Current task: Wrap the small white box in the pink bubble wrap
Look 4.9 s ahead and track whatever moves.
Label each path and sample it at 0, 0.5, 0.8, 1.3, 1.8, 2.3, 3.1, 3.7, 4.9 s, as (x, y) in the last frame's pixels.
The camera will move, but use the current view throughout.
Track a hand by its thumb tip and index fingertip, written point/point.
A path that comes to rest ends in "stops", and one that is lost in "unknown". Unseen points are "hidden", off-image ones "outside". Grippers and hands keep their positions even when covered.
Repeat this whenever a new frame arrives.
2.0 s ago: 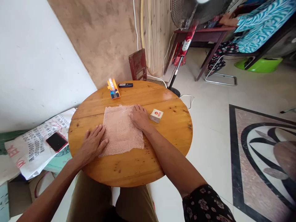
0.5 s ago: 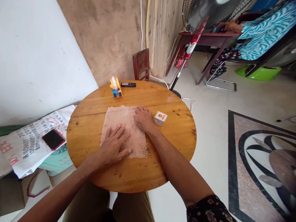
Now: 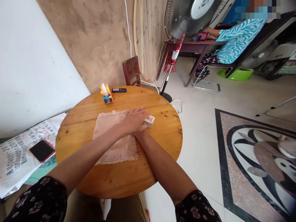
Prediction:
small white box: (149, 121) (133, 113) (114, 130) (113, 132) (112, 132) (112, 132) (113, 134) (113, 133) (112, 132)
pink bubble wrap sheet: (115, 138) (115, 138) (115, 138) (115, 138) (115, 138) (115, 138) (115, 138) (115, 138) (115, 128)
left hand: (142, 126)/(147, 118) (130, 118)/(134, 110) (110, 135)/(114, 126) (109, 135)/(113, 127) (110, 136)/(114, 128) (109, 140)/(110, 128) (110, 134)/(113, 129) (110, 137)/(113, 128) (105, 135)/(104, 138)

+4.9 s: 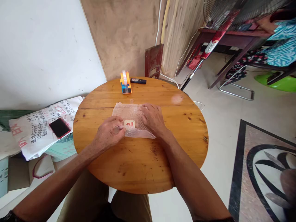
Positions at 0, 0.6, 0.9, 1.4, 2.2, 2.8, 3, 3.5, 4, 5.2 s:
pink bubble wrap sheet: (134, 122) (131, 121) (130, 121) (130, 119) (129, 118) (130, 120) (130, 119) (131, 117) stops
left hand: (123, 128)/(122, 130) (124, 131)/(123, 133) (124, 127)/(124, 129) (126, 122)/(125, 123) (125, 123)/(125, 123) (125, 123)/(125, 121) (126, 123)/(125, 121) (125, 122)/(123, 119) (119, 126)/(119, 122) (125, 122)/(120, 124)
right hand: (143, 115)/(139, 110) (135, 131)/(127, 121) (135, 128)/(128, 121) (136, 123)/(139, 124) (133, 121)/(139, 124) (136, 120)/(137, 118) (138, 119)/(133, 122) (130, 128)/(127, 125) stops

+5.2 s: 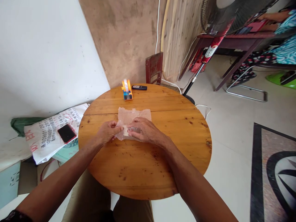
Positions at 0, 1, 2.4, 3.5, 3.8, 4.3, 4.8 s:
small white box: (127, 131) hidden (136, 132) hidden hidden hidden hidden
left hand: (125, 127)/(121, 129) (129, 131)/(128, 132) (129, 131)/(131, 131) (130, 132)/(131, 131) (127, 134)/(129, 127) (130, 131)/(125, 132) (129, 133)/(127, 131)
right hand: (130, 133)/(127, 128) (132, 133)/(131, 127) (146, 131)/(149, 134) (133, 126)/(136, 118) (134, 134)/(131, 122) (133, 136)/(129, 121) (137, 122)/(135, 115)

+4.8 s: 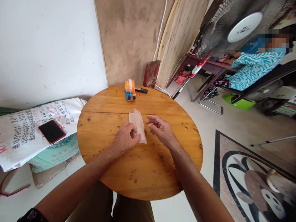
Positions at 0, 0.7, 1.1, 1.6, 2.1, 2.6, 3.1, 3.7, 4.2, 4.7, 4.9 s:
pink bubble wrap sheet: (138, 126) (139, 129) (138, 126) (138, 126) (139, 125) (139, 126) (138, 126) (138, 124) (139, 131) (138, 136) (138, 138)
left hand: (137, 135)/(135, 133) (138, 135)/(141, 127) (138, 135)/(141, 129) (138, 135)/(142, 130) (138, 135)/(141, 130) (138, 135)/(141, 129) (138, 135)/(142, 129) (137, 135)/(139, 129) (136, 134)/(130, 122) (138, 135)/(137, 133) (138, 136)/(137, 134)
right hand: (148, 125)/(144, 118) (138, 124)/(134, 126) (140, 112)/(138, 111) (136, 106)/(136, 108) (135, 107)/(137, 109) (136, 111)/(136, 108) (135, 111)/(135, 108) (137, 108)/(138, 106) (141, 122)/(140, 119) (140, 136)/(138, 134) (141, 137)/(138, 134)

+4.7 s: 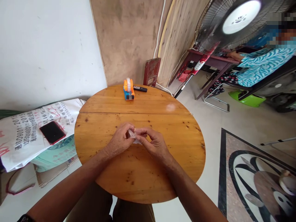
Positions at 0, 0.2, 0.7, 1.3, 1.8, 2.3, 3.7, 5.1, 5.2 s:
left hand: (135, 136)/(135, 133) (136, 136)/(135, 134) (135, 141)/(135, 137) (134, 139)/(136, 133) (132, 133)/(133, 132) (132, 131)/(130, 133) (137, 137)/(137, 130) (132, 132)/(134, 129) (132, 131)/(134, 128)
right hand: (136, 136)/(134, 134) (137, 137)/(134, 135) (136, 140)/(133, 140) (138, 137)/(135, 135) (135, 125)/(135, 127) (134, 130)/(130, 130) (140, 121)/(141, 125) (137, 127)/(134, 129) (137, 127)/(134, 129)

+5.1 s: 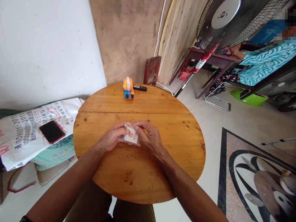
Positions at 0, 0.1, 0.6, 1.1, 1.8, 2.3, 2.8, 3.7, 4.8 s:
left hand: (131, 132)/(133, 128) (131, 131)/(133, 128) (131, 130)/(133, 127) (131, 130)/(132, 127) (131, 128)/(132, 126) (130, 126)/(131, 125) (129, 126)/(130, 125) (129, 130)/(130, 124) (130, 130)/(130, 123)
right hand: (136, 127)/(133, 129) (136, 127)/(133, 129) (136, 127)/(132, 128) (136, 128)/(132, 128) (135, 128)/(132, 127) (134, 130)/(132, 127) (133, 131)/(131, 127) (131, 134)/(129, 127) (129, 137)/(128, 124)

